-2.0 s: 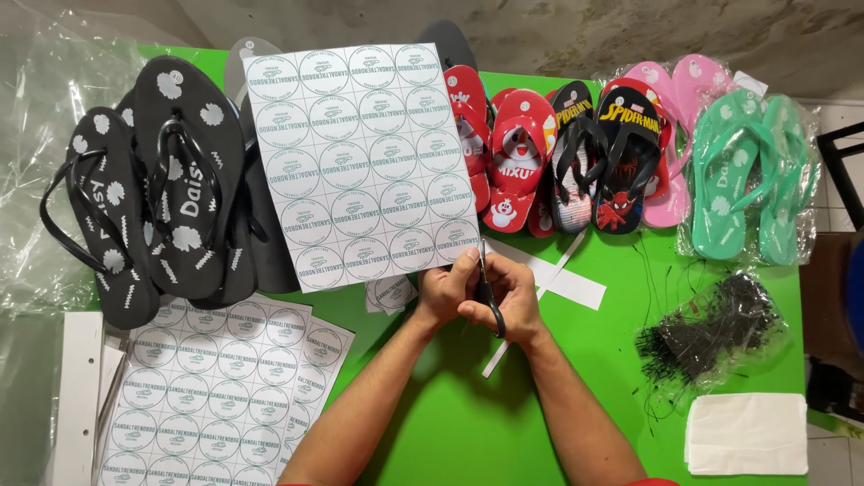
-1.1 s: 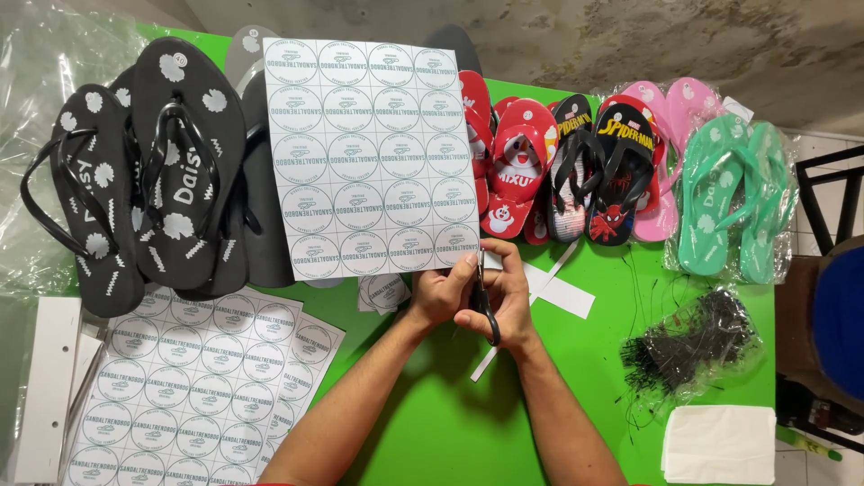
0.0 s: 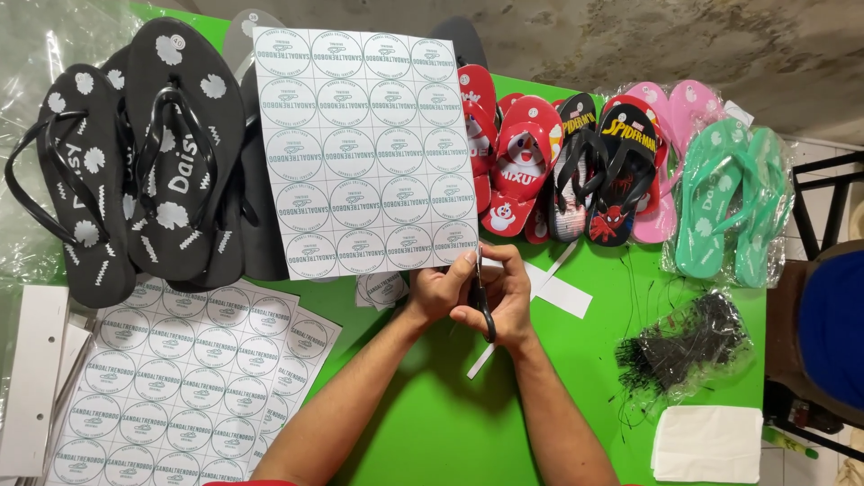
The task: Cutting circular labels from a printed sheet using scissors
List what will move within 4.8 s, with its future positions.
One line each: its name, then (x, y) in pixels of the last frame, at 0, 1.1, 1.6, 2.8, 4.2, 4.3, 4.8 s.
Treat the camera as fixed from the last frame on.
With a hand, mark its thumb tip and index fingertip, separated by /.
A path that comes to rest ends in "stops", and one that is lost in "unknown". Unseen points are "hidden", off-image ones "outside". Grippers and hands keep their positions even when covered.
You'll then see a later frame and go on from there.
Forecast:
left hand: (482, 253)/(476, 237) (476, 248)/(470, 233) (471, 240)/(467, 248) (467, 242)/(470, 253) (467, 243)/(469, 266) stops

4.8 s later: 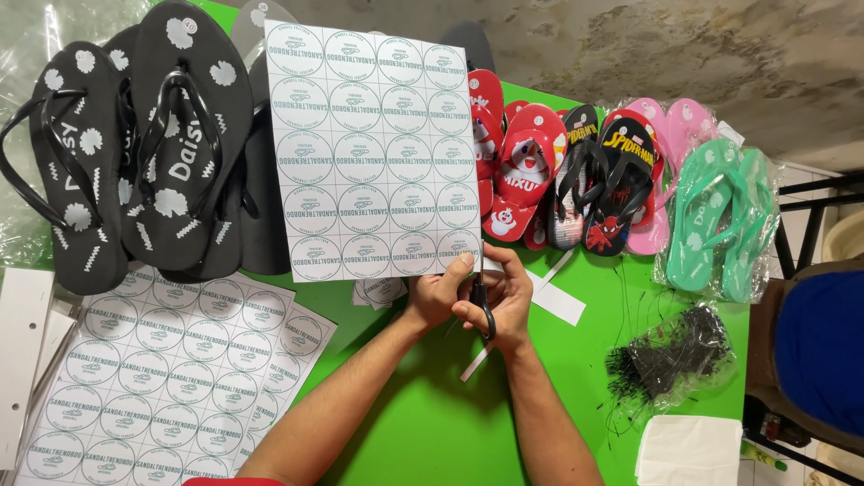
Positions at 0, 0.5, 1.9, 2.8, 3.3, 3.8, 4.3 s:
left hand: (469, 246)/(469, 273) (470, 248)/(469, 275) (473, 256)/(468, 289) (472, 252)/(468, 279) (473, 258)/(469, 285) (471, 264)/(467, 291) (469, 266)/(465, 294)

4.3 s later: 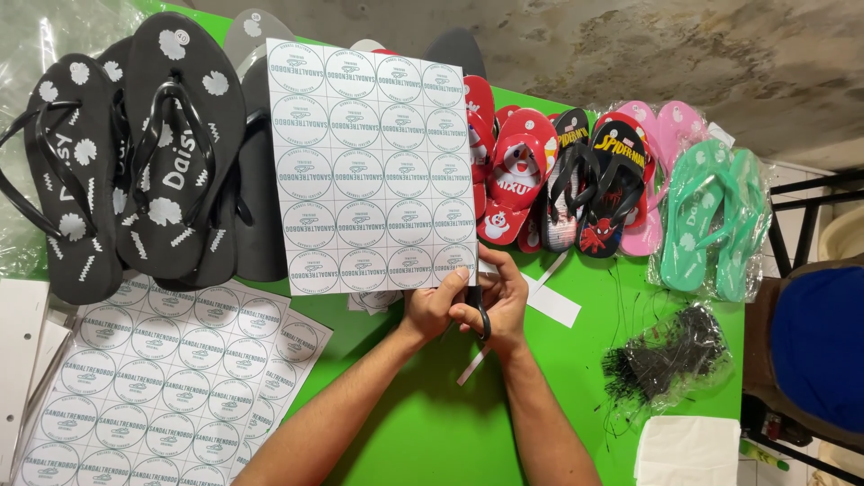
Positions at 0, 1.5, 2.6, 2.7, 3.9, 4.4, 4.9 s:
left hand: (465, 270)/(461, 298) (451, 257)/(447, 247) (451, 258)/(458, 259) (450, 262)/(458, 267) (453, 264)/(448, 244) (453, 264)/(445, 244) (452, 272)/(446, 256)

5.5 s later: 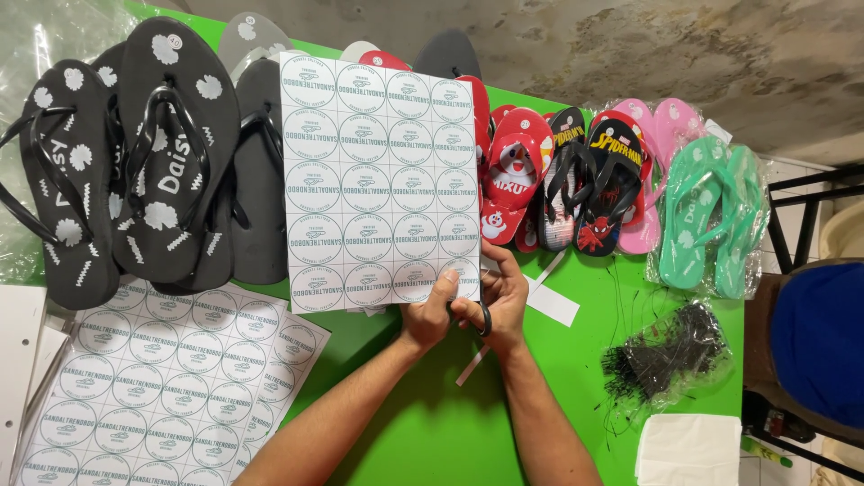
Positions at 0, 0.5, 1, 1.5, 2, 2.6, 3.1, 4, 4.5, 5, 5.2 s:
left hand: (447, 273)/(444, 265) (449, 273)/(440, 258) (446, 271)/(434, 248) (447, 273)/(427, 245) (448, 277)/(436, 256) (450, 276)/(440, 255) (453, 281)/(455, 286) (465, 280)/(458, 279) (449, 276)/(438, 259) (455, 275)/(446, 264) (456, 278)/(452, 270)

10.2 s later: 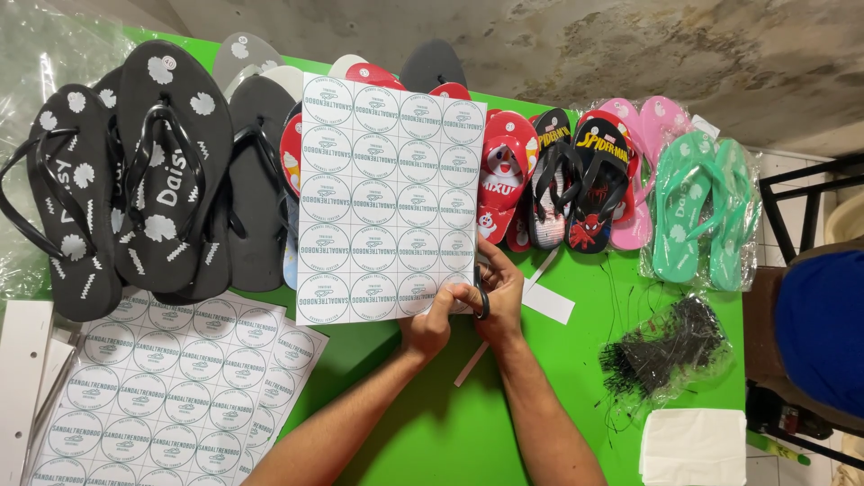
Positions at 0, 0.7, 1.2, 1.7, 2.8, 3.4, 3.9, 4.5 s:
white sheet of printed circular labels: (391, 203) (395, 206) (395, 205) (396, 202) (375, 216) (374, 223) stops
left hand: (449, 282)/(440, 275) (454, 284)/(447, 278) (454, 285)/(446, 277) (452, 283)/(451, 281) (451, 305)/(436, 292) (460, 308)/(448, 300) (458, 309)/(453, 314) (457, 308)/(459, 328)

